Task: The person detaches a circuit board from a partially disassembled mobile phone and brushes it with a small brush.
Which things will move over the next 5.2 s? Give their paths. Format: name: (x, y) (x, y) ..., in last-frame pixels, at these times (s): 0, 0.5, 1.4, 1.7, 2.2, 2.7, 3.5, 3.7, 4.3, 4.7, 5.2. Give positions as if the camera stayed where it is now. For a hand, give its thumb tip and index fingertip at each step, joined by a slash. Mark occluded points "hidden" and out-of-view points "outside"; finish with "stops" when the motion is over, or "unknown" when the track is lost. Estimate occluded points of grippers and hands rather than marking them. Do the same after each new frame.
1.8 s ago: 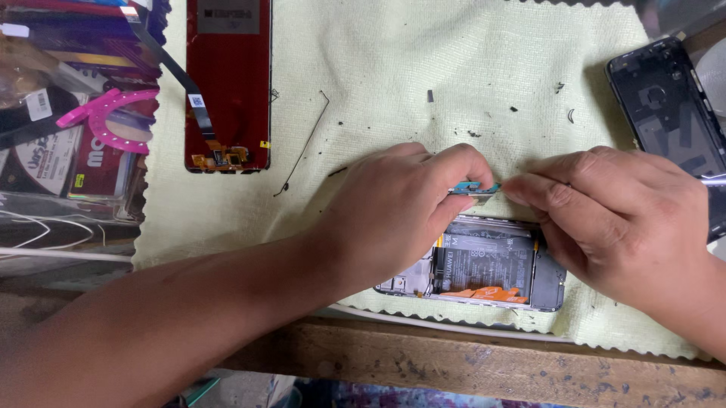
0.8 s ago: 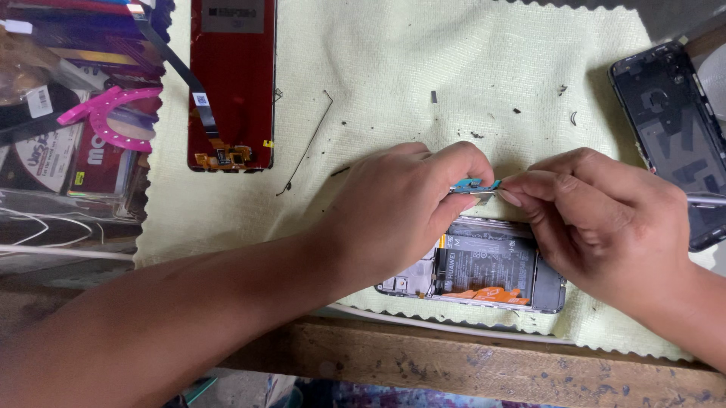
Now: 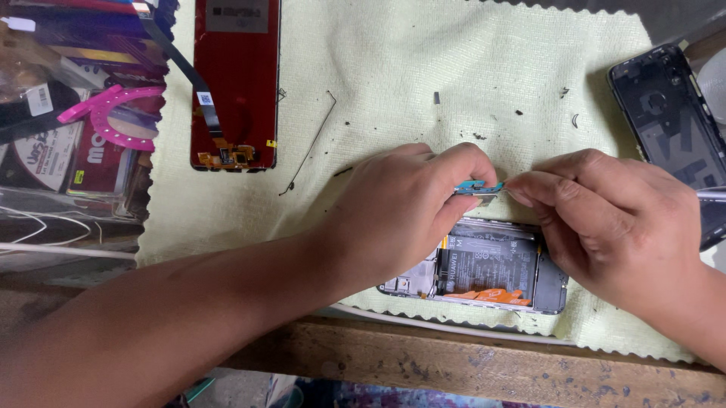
thin silver metal hand tool: (710, 195) (708, 197) (710, 194) (714, 197) (709, 194) (715, 187) (715, 181) (714, 183) (720, 179) (715, 182) (717, 187)
right hand: (539, 202)/(522, 184) (530, 191)/(516, 180) (526, 192)/(516, 187) (523, 201)/(517, 189) (522, 203)/(513, 190) (522, 201)/(521, 191) (525, 195)/(510, 179) (528, 196)/(513, 186) (534, 195)/(517, 182) (534, 197)/(518, 185) (523, 199)/(513, 186)

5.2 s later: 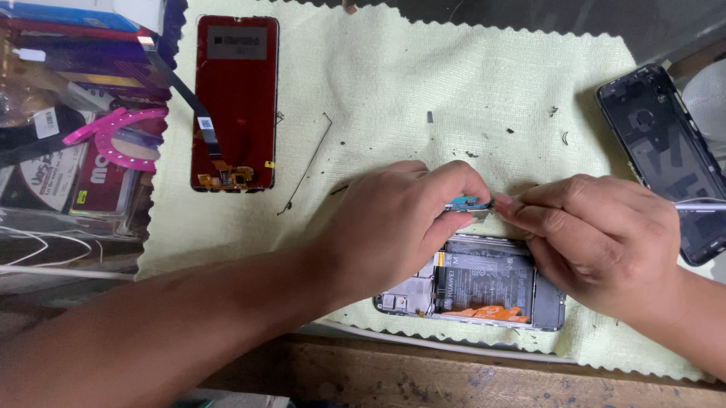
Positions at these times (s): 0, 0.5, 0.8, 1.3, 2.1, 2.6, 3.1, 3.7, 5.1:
thin silver metal hand tool: (695, 205) (693, 207) (693, 198) (692, 213) (685, 205) (694, 206) (687, 212) (683, 215) (688, 200)

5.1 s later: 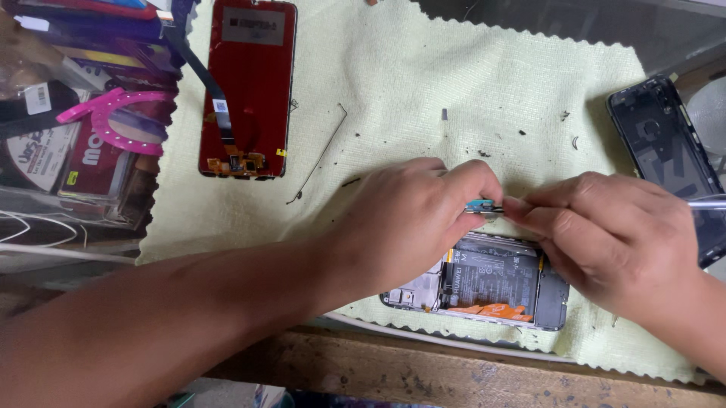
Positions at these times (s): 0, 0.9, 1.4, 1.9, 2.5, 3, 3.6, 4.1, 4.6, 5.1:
thin silver metal hand tool: (706, 203) (700, 211) (695, 202) (695, 212) (692, 211) (696, 216) stops
left hand: (490, 229)/(490, 197) (484, 226)/(488, 193) (488, 225)/(490, 188) (488, 224)/(493, 189) (481, 225)/(492, 183) (476, 221)/(491, 184) (488, 222)/(495, 180) (486, 220)/(495, 181) (483, 225)/(491, 186) (483, 226)/(494, 185)
right hand: (518, 220)/(519, 212) (525, 223)/(513, 211) (522, 219)/(510, 203) (519, 222)/(512, 209) (508, 219)/(519, 213) (527, 226)/(510, 213) (526, 223)/(508, 207) (516, 230)/(498, 206) (515, 234)/(499, 210) (525, 234)/(506, 216)

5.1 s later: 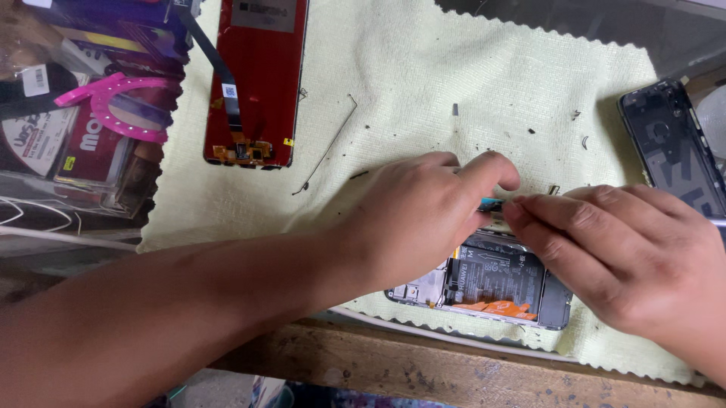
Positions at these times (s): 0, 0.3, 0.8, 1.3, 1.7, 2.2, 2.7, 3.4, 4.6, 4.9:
thin silver metal hand tool: (717, 222) (715, 224) (715, 215) (715, 217) (718, 216) (721, 215) (724, 218) outside (714, 202) (712, 198)
right hand: (538, 235)/(520, 216) (544, 241)/(516, 212) (534, 235)/(516, 207) (532, 237)/(514, 210) (532, 236)/(516, 215) (534, 236)/(522, 220) (534, 237)/(522, 213) (544, 237)/(519, 211) (550, 220)/(525, 204) (539, 224)/(518, 206)

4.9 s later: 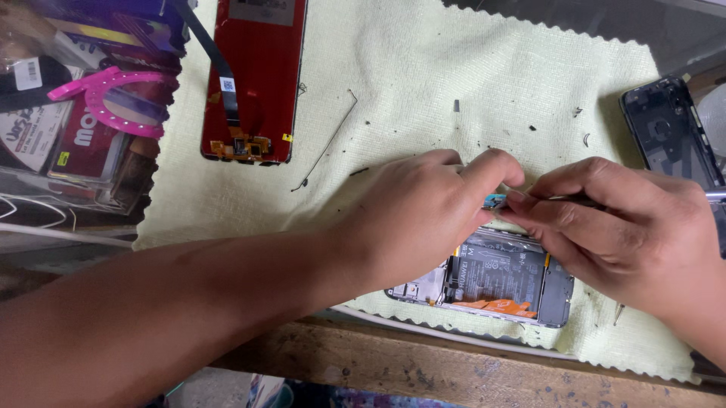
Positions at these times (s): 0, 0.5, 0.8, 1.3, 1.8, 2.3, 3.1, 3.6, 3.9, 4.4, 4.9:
thin silver metal hand tool: (714, 197) (716, 205) (713, 200) (704, 190) (689, 188) hidden hidden outside outside outside outside
left hand: (495, 217)/(507, 182) (487, 208)/(508, 182) (482, 208)/(500, 180) (482, 208)/(508, 185) (486, 209)/(506, 191) (486, 210)/(503, 187) (493, 218)/(513, 186) (488, 220)/(507, 188) (488, 215)/(509, 187) (491, 216)/(511, 185) (492, 221)/(509, 186)
right hand: (538, 223)/(517, 205) (512, 221)/(521, 211) (511, 231)/(522, 219) (508, 239)/(534, 233) (510, 274)/(532, 261) (580, 273)/(564, 249) (594, 198)/(593, 184) (598, 202)/(570, 161) (551, 219)/(545, 203) (533, 214)/(540, 203) (527, 218)/(542, 207)

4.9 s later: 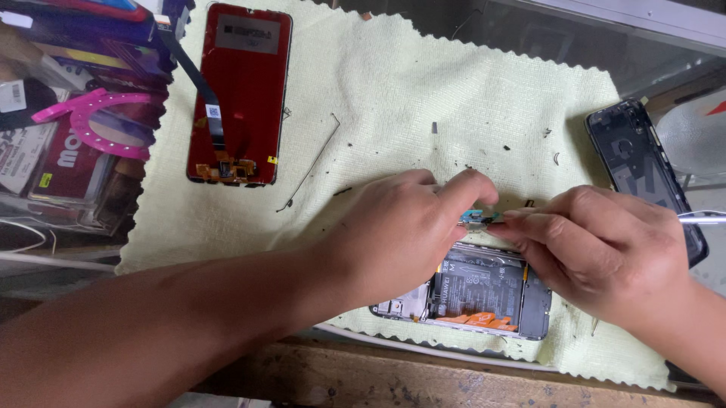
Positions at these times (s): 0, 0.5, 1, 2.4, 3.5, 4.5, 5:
small teal circuit board: (478, 219) (478, 217) (479, 218) (477, 202) stops
thin silver metal hand tool: (698, 219) (687, 207) (659, 200) hidden hidden (693, 231) (684, 239)
left hand: (471, 235)/(485, 201) (471, 230)/(485, 201) (474, 232)/(485, 202) (481, 217)/(505, 195) (475, 223)/(482, 191) (477, 216)/(479, 186) (466, 223)/(469, 188)
right hand: (503, 231)/(516, 221) (506, 232)/(521, 221) (502, 242)/(511, 227) (604, 241)/(590, 212) (530, 224)/(533, 222) (512, 249)/(533, 235) (540, 254)/(516, 232)

